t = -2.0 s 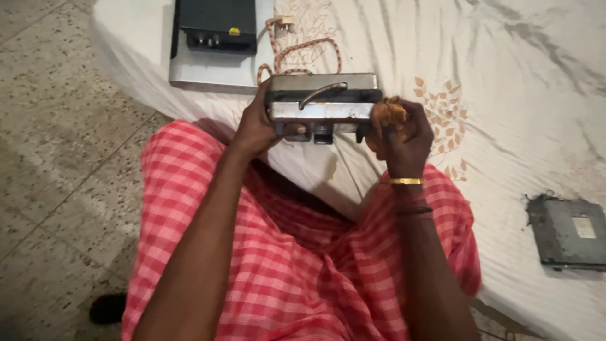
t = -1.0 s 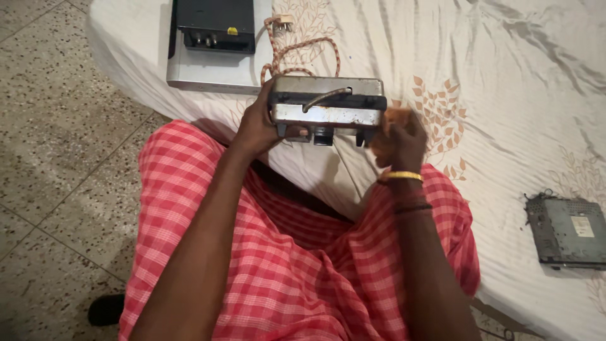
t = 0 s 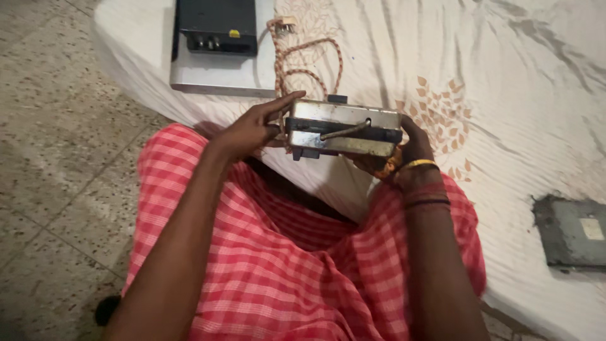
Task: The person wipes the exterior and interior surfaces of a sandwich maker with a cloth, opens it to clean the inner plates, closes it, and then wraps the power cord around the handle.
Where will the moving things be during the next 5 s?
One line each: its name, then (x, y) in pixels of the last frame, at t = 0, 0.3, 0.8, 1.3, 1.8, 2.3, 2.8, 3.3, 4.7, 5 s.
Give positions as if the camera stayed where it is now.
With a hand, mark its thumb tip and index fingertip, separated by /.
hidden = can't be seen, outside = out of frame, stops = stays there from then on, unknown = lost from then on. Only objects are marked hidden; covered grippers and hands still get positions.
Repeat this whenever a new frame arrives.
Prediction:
metal sandwich maker: (343, 130) (328, 142) (336, 115) (322, 123) (322, 127) (321, 127) (320, 127) (317, 130) (322, 128) (316, 131)
orange cloth: (383, 166) (385, 162) (396, 127) (342, 121) (348, 127) (309, 130) (297, 134) (325, 126) (304, 123) (318, 125)
left hand: (279, 139)/(299, 94) (280, 104)/(304, 112) (313, 106)/(293, 63) (299, 109)/(289, 89) (294, 115)/(287, 91) (293, 121)/(284, 97) stops
right hand: (401, 115)/(374, 123) (386, 123)/(367, 133) (386, 131)/(386, 120) (340, 123)/(342, 113) (342, 130)/(349, 118) (312, 138)/(314, 121) (314, 148)/(308, 131) (331, 145)/(333, 121) (314, 145)/(305, 127) (324, 137)/(322, 121)

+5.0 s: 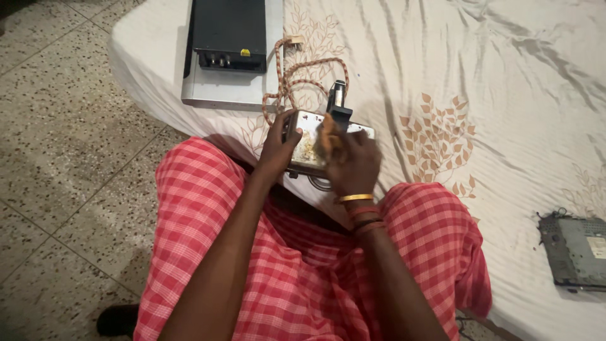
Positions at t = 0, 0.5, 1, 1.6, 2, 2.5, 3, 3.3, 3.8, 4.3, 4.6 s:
metal sandwich maker: (325, 143) (324, 146) (324, 153) (326, 157) (328, 161) (332, 166) (332, 160) (331, 160) (329, 163) stops
orange cloth: (329, 138) (343, 141) (344, 138) (340, 142) (377, 112) (367, 109) (359, 122) (353, 121) (348, 125) (345, 121) (342, 122)
left hand: (301, 133)/(295, 112) (338, 85)/(317, 97) (356, 102)/(338, 112) (355, 103)/(346, 106) (349, 104)/(344, 107) (350, 115)/(348, 121) (345, 107)/(348, 109) (346, 87)/(348, 101) (348, 98)/(343, 110) (339, 89)/(337, 107) (334, 84)/(337, 101)
right hand: (335, 150)/(333, 135) (348, 153)/(348, 140) (349, 152)/(348, 139) (344, 154)/(346, 140) (384, 102)/(386, 106) (361, 89)/(352, 78) (350, 104)/(343, 108) (353, 107)/(345, 113) (346, 122)/(346, 121) (343, 109)/(340, 120) (344, 120)/(342, 124)

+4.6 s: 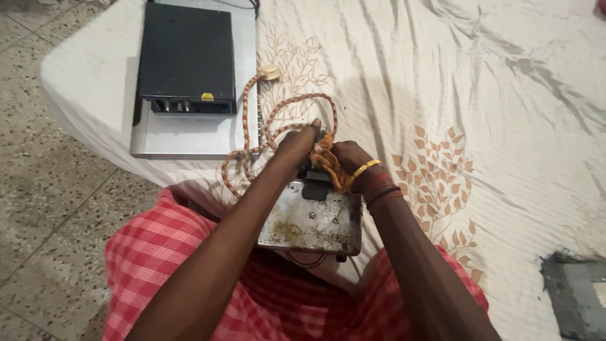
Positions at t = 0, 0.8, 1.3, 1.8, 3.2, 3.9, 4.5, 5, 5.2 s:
metal sandwich maker: (310, 212) (321, 212) (315, 213) (297, 164) (328, 187) (327, 195) (327, 191) stops
orange cloth: (328, 161) (333, 149) (346, 161) (380, 161) (414, 208) (413, 180) (361, 200) (375, 195) (363, 201)
left hand: (317, 123)/(321, 140) (322, 137)/(321, 145) (321, 136)/(324, 142) (266, 63)/(268, 71) (223, 150)/(232, 163) (265, 170)/(255, 152) (262, 178)/(258, 153) stops
right hand: (329, 159)/(327, 162) (322, 139)/(337, 134) (336, 142)/(338, 136) (377, 138)/(377, 112) (424, 196)/(431, 199) (420, 193)/(443, 174) (361, 222)/(362, 202) (375, 216)/(382, 194) (365, 220)/(371, 194)

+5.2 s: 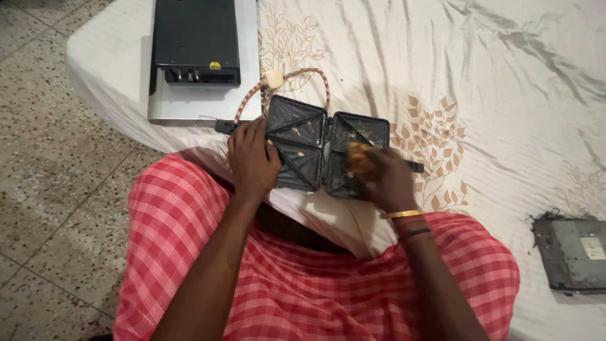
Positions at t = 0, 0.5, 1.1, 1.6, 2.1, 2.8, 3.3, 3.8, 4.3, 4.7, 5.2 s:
orange cloth: (359, 159) (355, 164) (341, 163) (351, 159) (355, 161) (349, 164) (369, 165) (353, 172) (351, 172) (336, 176) (351, 182)
right hand: (361, 176)/(365, 153) (366, 178)/(362, 159) (352, 179)/(343, 157) (351, 165)/(354, 156) (359, 168)/(365, 152) (353, 173)/(350, 157) (363, 166)/(379, 154) (349, 179)/(361, 172) (356, 178)/(361, 166) (330, 183)/(341, 169) (359, 187)/(359, 172)

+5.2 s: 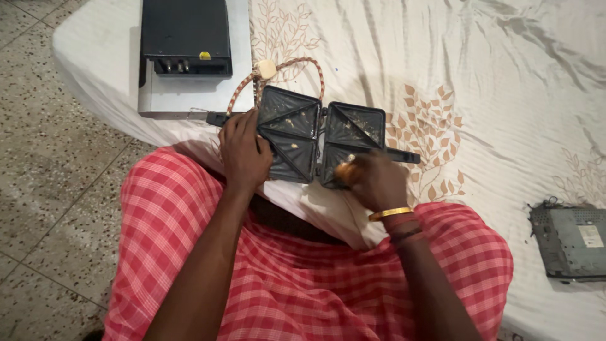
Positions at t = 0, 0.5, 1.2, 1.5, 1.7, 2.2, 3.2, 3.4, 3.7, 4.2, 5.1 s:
orange cloth: (347, 173) (343, 179) (352, 180) (347, 179) (343, 178) (324, 161) (333, 176) (355, 159) (331, 171) (374, 153) (380, 147)
right hand: (354, 178)/(355, 163) (344, 177)/(346, 179) (350, 180)/(353, 174) (344, 181)/(356, 173) (344, 188)/(341, 176) (329, 179)/(323, 166) (334, 187)/(331, 178) (357, 164)/(355, 157) (330, 179)/(326, 175) (371, 159)/(377, 153) (374, 150)/(377, 144)

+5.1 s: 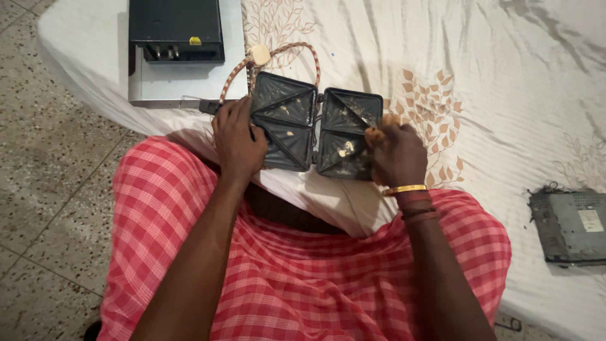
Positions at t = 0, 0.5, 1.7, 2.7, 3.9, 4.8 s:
orange cloth: (377, 134) (374, 142) (376, 140) (371, 123) (364, 117) (336, 123)
right hand: (371, 138)/(374, 131) (367, 146)/(374, 136) (373, 146)/(377, 136) (363, 135)/(367, 116) (356, 131)/(363, 108) (339, 124)/(338, 113)

